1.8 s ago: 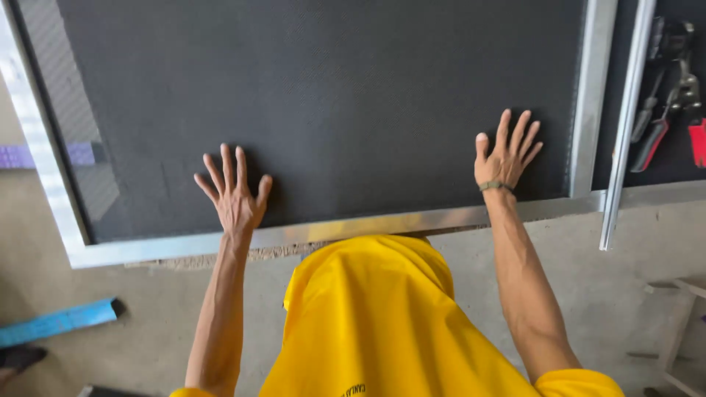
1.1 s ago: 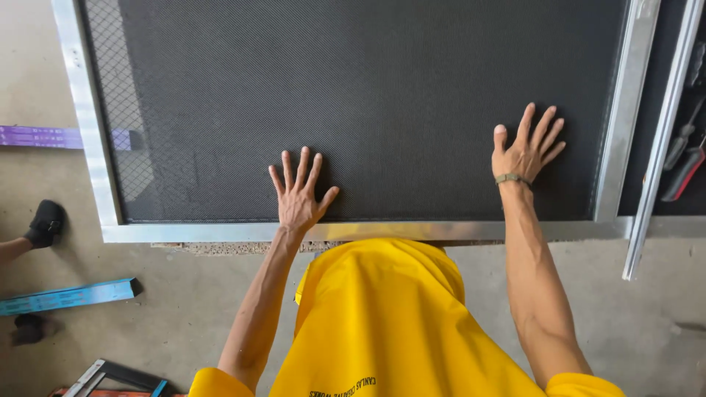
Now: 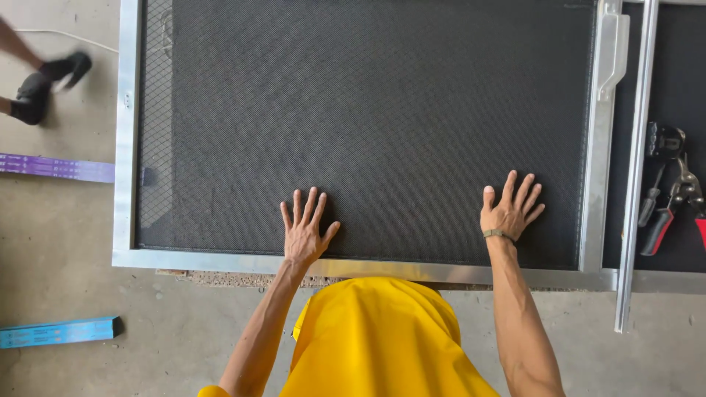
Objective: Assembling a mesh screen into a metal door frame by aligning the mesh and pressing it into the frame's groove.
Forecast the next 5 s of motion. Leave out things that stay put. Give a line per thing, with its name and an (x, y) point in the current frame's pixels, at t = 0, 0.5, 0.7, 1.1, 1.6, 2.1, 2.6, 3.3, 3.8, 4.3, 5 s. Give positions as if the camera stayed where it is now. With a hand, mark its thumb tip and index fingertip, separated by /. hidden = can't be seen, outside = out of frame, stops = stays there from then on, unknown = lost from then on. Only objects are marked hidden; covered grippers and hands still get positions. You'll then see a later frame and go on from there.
left hand: (339, 224)/(325, 194) (355, 203)/(340, 171) (386, 174)/(374, 140) (390, 167)/(379, 135) (390, 166)/(379, 134) (311, 227)/(297, 202) (298, 259)/(290, 244) (278, 258)/(272, 246) (153, 240)/(127, 236) (124, 221)/(128, 227) (121, 220)/(129, 217)
right hand: (489, 191)/(513, 173) (492, 176)/(520, 158) (492, 154)/(519, 136) (486, 153)/(509, 134) (486, 155)/(511, 136) (528, 252)/(553, 247) (508, 271)/(516, 266) (514, 262)/(512, 265) (506, 263)/(493, 263) (442, 275)/(444, 274) (279, 245)/(283, 224)

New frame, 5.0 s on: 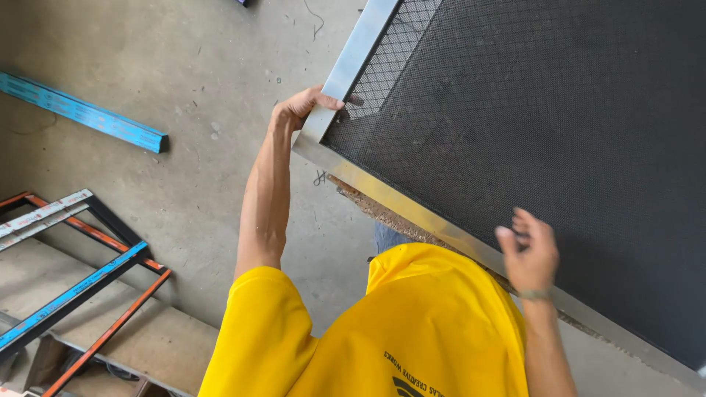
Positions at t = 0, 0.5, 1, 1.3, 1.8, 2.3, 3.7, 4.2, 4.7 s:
black mesh screen sheet: (546, 132) (546, 132) (546, 132) (546, 132) (575, 127) (585, 129) (503, 57) (474, 61) (477, 83)
left hand: (349, 108)/(346, 101) (349, 103)/(353, 93) (349, 88)/(362, 89) (347, 76)/(362, 87) (321, 102)/(317, 55) (368, 123)/(363, 110) unknown
right hand: (504, 231)/(521, 212) (388, 169)/(390, 141) (356, 168)/(361, 124) (362, 159)/(350, 123) (355, 164)/(348, 155) (494, 234)/(504, 214) (677, 338)/(671, 341) (578, 334)/(576, 333) (603, 373)/(587, 351)

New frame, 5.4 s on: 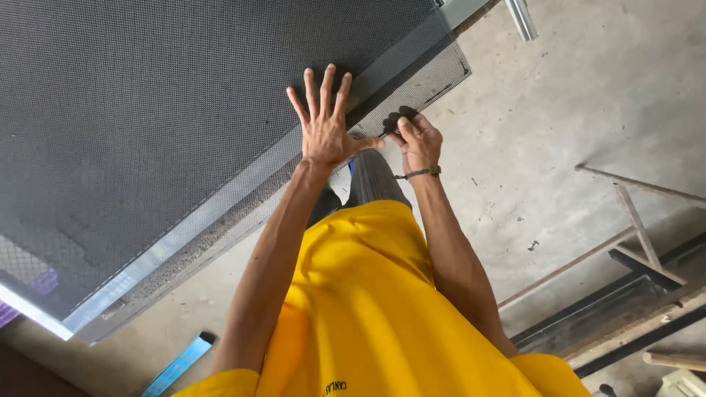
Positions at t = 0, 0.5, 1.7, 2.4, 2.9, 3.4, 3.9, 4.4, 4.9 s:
black mesh screen sheet: (171, 105) (171, 104) (175, 120) (170, 130) (171, 137) (170, 139) (172, 140) stops
left hand: (387, 144)/(347, 73) (382, 129)/(359, 82) (384, 130)/(374, 92) (375, 130)/(373, 96) (357, 122)/(369, 98) (358, 124)/(369, 100) (358, 123)/(369, 99) (361, 125)/(369, 98) (375, 150)/(370, 100)
right hand: (400, 119)/(401, 112) (415, 100)/(402, 120) (391, 124)/(389, 125) (374, 138)/(392, 111) (367, 146)/(371, 127) (372, 135)/(369, 134) (370, 140)/(369, 131) (370, 143)/(371, 142) (373, 147)/(373, 147)

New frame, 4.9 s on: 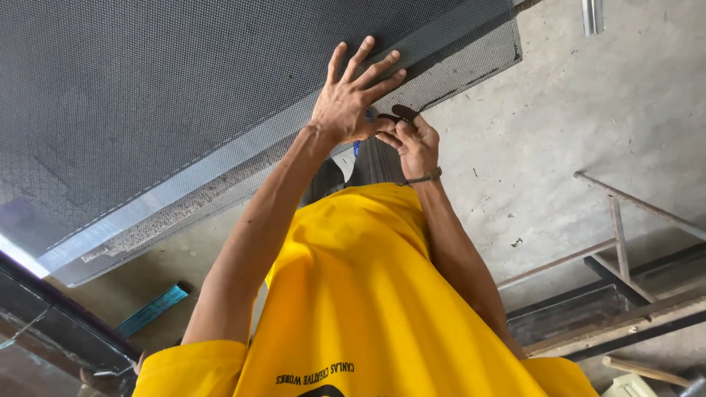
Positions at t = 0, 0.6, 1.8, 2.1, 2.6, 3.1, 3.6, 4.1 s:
black mesh screen sheet: (176, 86) (178, 90) (175, 74) (74, 131) (225, 50) (207, 88) (188, 70) (196, 70)
left hand: (400, 128)/(405, 72) (386, 101)/(404, 75) (380, 101)/(398, 75) (310, 94)/(322, 63) (406, 102)/(422, 78) (398, 112)/(413, 86) (393, 106)/(412, 80) (394, 105)/(412, 80)
right hand: (397, 124)/(397, 124) (380, 122)/(391, 117) (429, 96)/(429, 86) (362, 59)/(359, 65) (465, 66)/(464, 83) (482, 76)/(461, 88) (456, 96)/(457, 89) (450, 96)/(453, 90)

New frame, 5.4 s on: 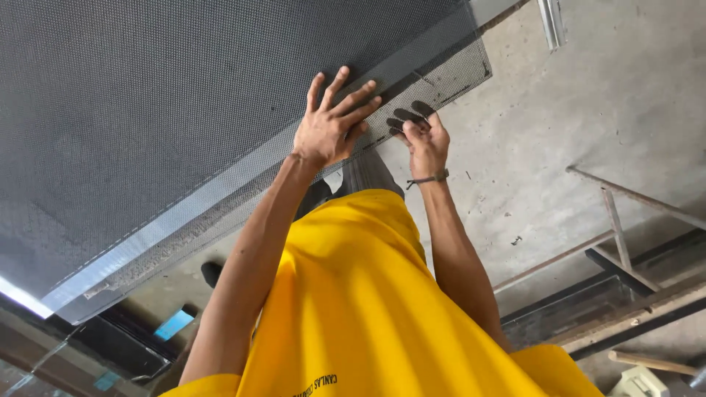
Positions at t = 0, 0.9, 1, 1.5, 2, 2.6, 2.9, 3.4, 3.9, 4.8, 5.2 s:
black mesh screen sheet: (171, 101) (176, 91) (175, 91) (174, 83) (171, 85) (169, 82) (165, 82) (168, 89) (172, 96) (175, 101) (175, 102)
right hand: (406, 122)/(412, 105) (468, 75)/(451, 106) (458, 85)/(452, 92) (466, 74)/(459, 84) (456, 80)/(454, 81) (459, 88)/(464, 78) (476, 74)/(459, 85) (449, 80)/(441, 90) (426, 94)/(423, 102) (426, 97)/(421, 108) (421, 112)/(425, 108)

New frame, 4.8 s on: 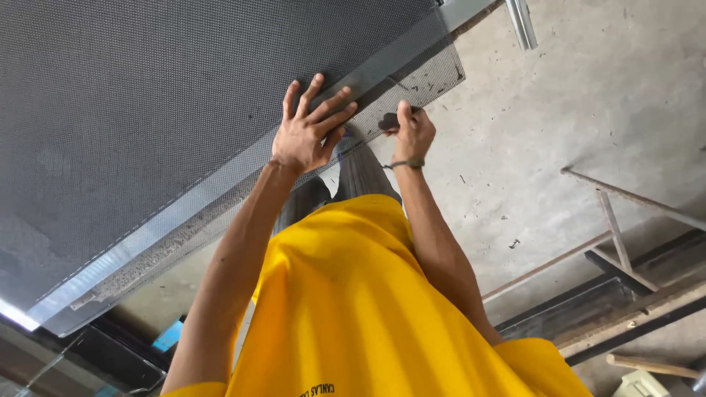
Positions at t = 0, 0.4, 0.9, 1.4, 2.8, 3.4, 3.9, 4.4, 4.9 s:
black mesh screen sheet: (160, 110) (159, 111) (154, 103) (153, 108) (135, 66) (135, 66) (133, 62) (116, 35) (121, 25)
left hand: (344, 129)/(358, 106) (344, 127)/(357, 103) (344, 128)/(356, 106) (345, 129)/(357, 107) (428, 156)/(432, 106) (451, 162)/(452, 157) (456, 79)/(450, 81) (453, 89)/(451, 90) (455, 55)/(448, 62)
right hand: (405, 100)/(401, 111) (399, 114)/(404, 111) (402, 103)/(405, 105) (396, 116)/(400, 106) (447, 133)/(465, 123) (471, 103)/(487, 91) (462, 81)/(456, 80) (447, 86)/(449, 83) (460, 78)/(453, 78)

